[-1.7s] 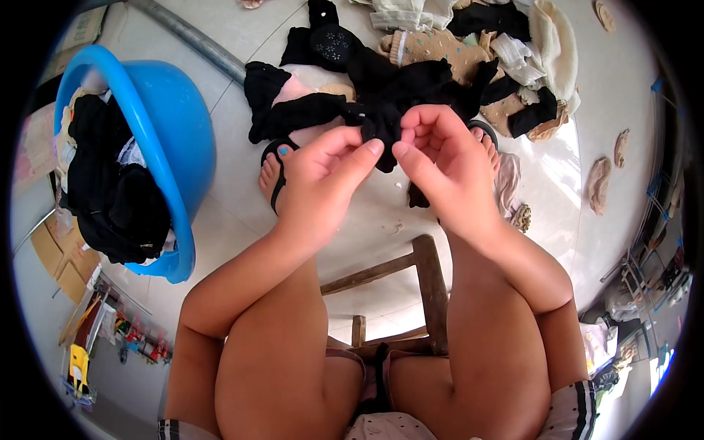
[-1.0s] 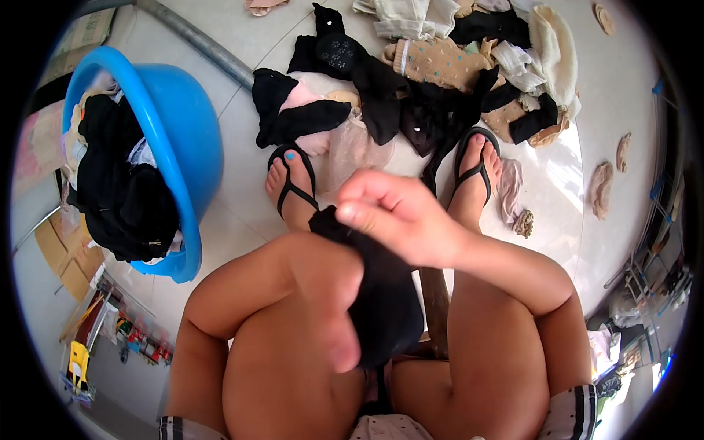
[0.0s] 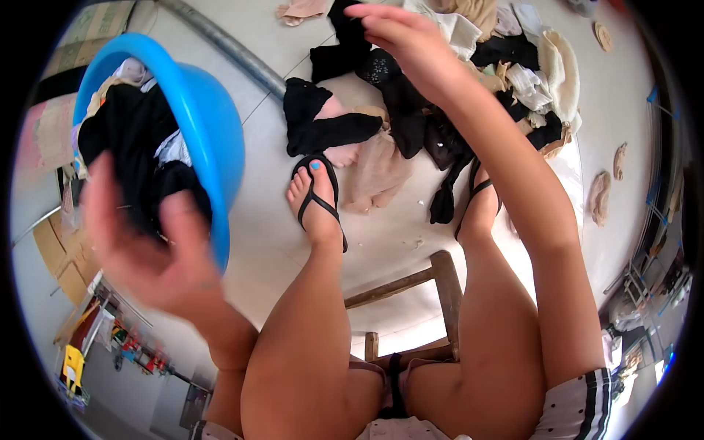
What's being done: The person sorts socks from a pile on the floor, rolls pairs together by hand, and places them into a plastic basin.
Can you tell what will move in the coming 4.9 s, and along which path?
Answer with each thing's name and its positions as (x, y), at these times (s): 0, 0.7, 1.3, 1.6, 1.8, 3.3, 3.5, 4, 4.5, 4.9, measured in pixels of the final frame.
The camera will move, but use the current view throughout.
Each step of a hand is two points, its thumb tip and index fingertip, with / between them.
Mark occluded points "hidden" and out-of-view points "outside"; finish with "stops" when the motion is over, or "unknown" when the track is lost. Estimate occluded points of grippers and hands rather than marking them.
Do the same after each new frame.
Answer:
short black sock: (341, 46) (284, 124) (358, 115) (412, 141) (419, 138) (412, 165) (306, 180) (179, 196) stops
thin black sock: (451, 181) (451, 181) (494, 145) (450, 148) (446, 149) (435, 168) (330, 169) (187, 200) stops
black ankle sock: (333, 131) (333, 131) (333, 131) (333, 131) (333, 131) (333, 131) (333, 131) (333, 131) (335, 111) (317, 91)
pink toe sock: (339, 113) (339, 113) (339, 113) (339, 113) (339, 113) (339, 113) (339, 113) (339, 113) (339, 113) (377, 124)
left hand: (180, 181)/(101, 152) (336, 111)/(346, 92) (405, 136)/(376, 81) (438, 160)/(434, 134) (434, 162)/(433, 138) (425, 193)/(408, 138) (220, 231)/(203, 188) (143, 199)/(136, 161) (307, 133)/(303, 107) (298, 107)/(278, 102)
right hand: (370, 28)/(352, 21) (455, 199)/(468, 190) (501, 109)/(506, 103) (458, 163)/(461, 147) (465, 158)/(465, 154) (464, 155)/(451, 152) (460, 122)/(444, 142) (365, 181)/(355, 158) (383, 147)/(374, 133) (390, 129)/(379, 121)

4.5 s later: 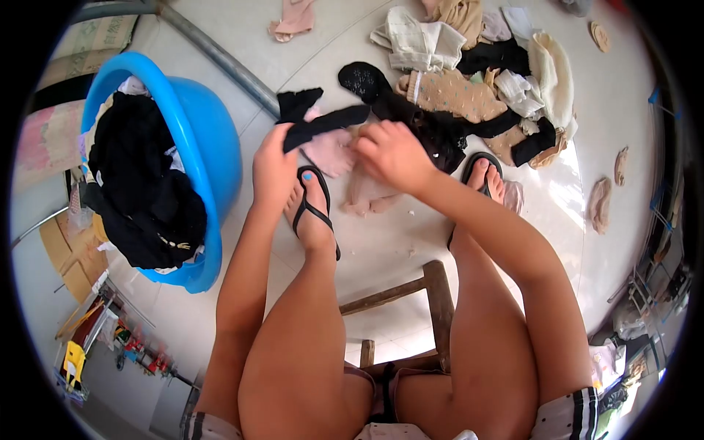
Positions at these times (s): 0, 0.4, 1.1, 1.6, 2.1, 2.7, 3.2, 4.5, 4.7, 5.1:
black ankle sock: (322, 124) (307, 104) (298, 87) stops
pink toe sock: (328, 148) (343, 141) (335, 114) (309, 123) (318, 92) (338, 162) (365, 129) (313, 123) (282, 122) (297, 139)
pink toe sock: (431, 7) (431, 7) outside (403, 74) (362, 96) (387, 155) (361, 110) (328, 115) (307, 118) (323, 134)
left hand: (296, 146)/(292, 121) (284, 122)/(268, 116) (338, 144)/(330, 115) (293, 132)/(292, 111) (329, 137)/(308, 78) (343, 140)/(333, 122) (374, 139)/(361, 116) (331, 137)/(317, 107) (297, 149)/(290, 119) (303, 157)/(288, 134)
right hand: (368, 159)/(359, 145) (370, 142)/(361, 134) (449, 1)/(467, 3) (408, 55)/(387, 41) (380, 107)/(383, 72) (405, 189)/(363, 126) (372, 153)/(367, 104) (362, 115)/(343, 80) (460, 211)/(404, 170) outside

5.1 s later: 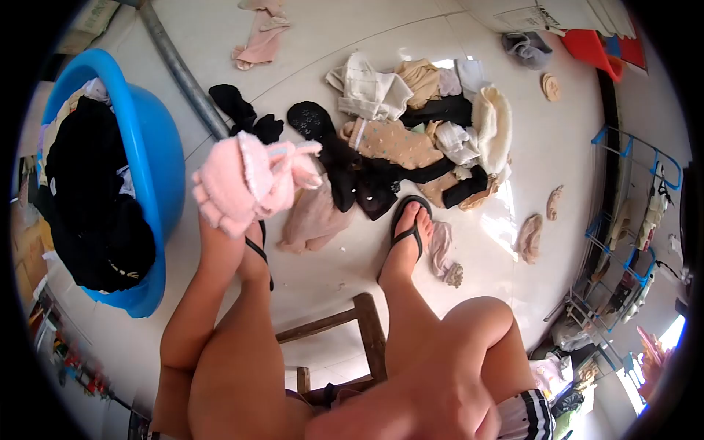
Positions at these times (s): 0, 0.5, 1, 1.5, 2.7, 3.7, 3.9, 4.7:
pink toe sock: (244, 179) (241, 182) (68, 153) (66, 135) stops
pink toe sock: (267, 174) (264, 177) (74, 159) (71, 140) stops
tan dotted sock pair: (394, 144) (394, 144) (394, 144) (388, 137) (398, 158) (273, 199) (278, 204) (241, 220)
long black sock: (424, 173) (424, 173) (424, 173) (424, 173) (315, 226) (356, 148) stops
left hand: (247, 196)/(236, 172) (242, 199)/(230, 172) (68, 185)/(59, 171) (96, 201)/(56, 176) (304, 246)/(290, 204) (242, 191)/(251, 150) (241, 198)/(253, 151) (235, 281)/(197, 211)
right hand: outside outside (336, 239)/(358, 260) (381, 168)/(384, 132) (435, 168)/(358, 130) (322, 272)/(334, 192) (336, 241)/(336, 189) (340, 237)/(347, 197)

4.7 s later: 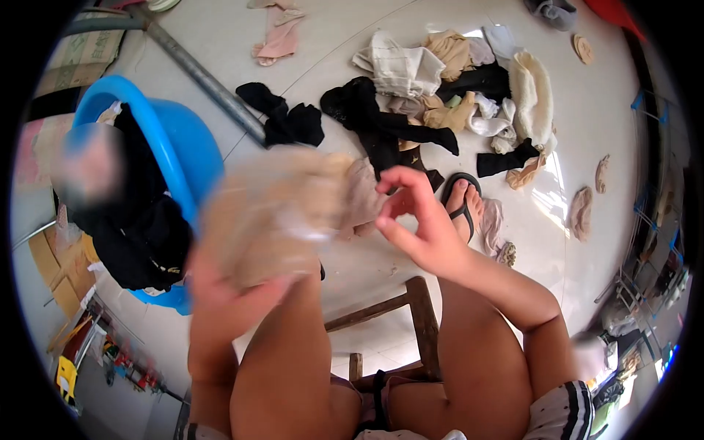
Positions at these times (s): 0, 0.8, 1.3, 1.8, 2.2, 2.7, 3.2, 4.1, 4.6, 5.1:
tan dotted sock pair: (275, 214) (124, 205) stops
white frilled sock: (486, 115) (486, 115) (486, 115) (379, 253) (324, 193) (287, 192) (334, 199) (338, 209) (341, 241) (324, 211)
cream ribbed sock: (504, 130) (504, 130) (504, 130) (418, 200) (422, 206) (405, 216) (386, 228) (370, 232) (397, 218) (370, 162)
left hand: (272, 276)/(231, 209) (157, 255)/(128, 252) (309, 261)/(312, 229) (337, 255)/(364, 222) (240, 195)/(252, 177) (246, 201)/(260, 178) (299, 211)/(313, 191) (357, 226)/(352, 207) (331, 203)/(351, 199) (279, 192)/(295, 195)
right hand: (383, 223)/(387, 180) (430, 81)/(432, 74) (501, 137)/(504, 111) (406, 266)/(399, 251) (428, 182)/(431, 161) (416, 209)/(419, 203) (414, 231)/(411, 222) (384, 221)/(370, 209) (419, 187)/(384, 165) (448, 164)/(442, 133)

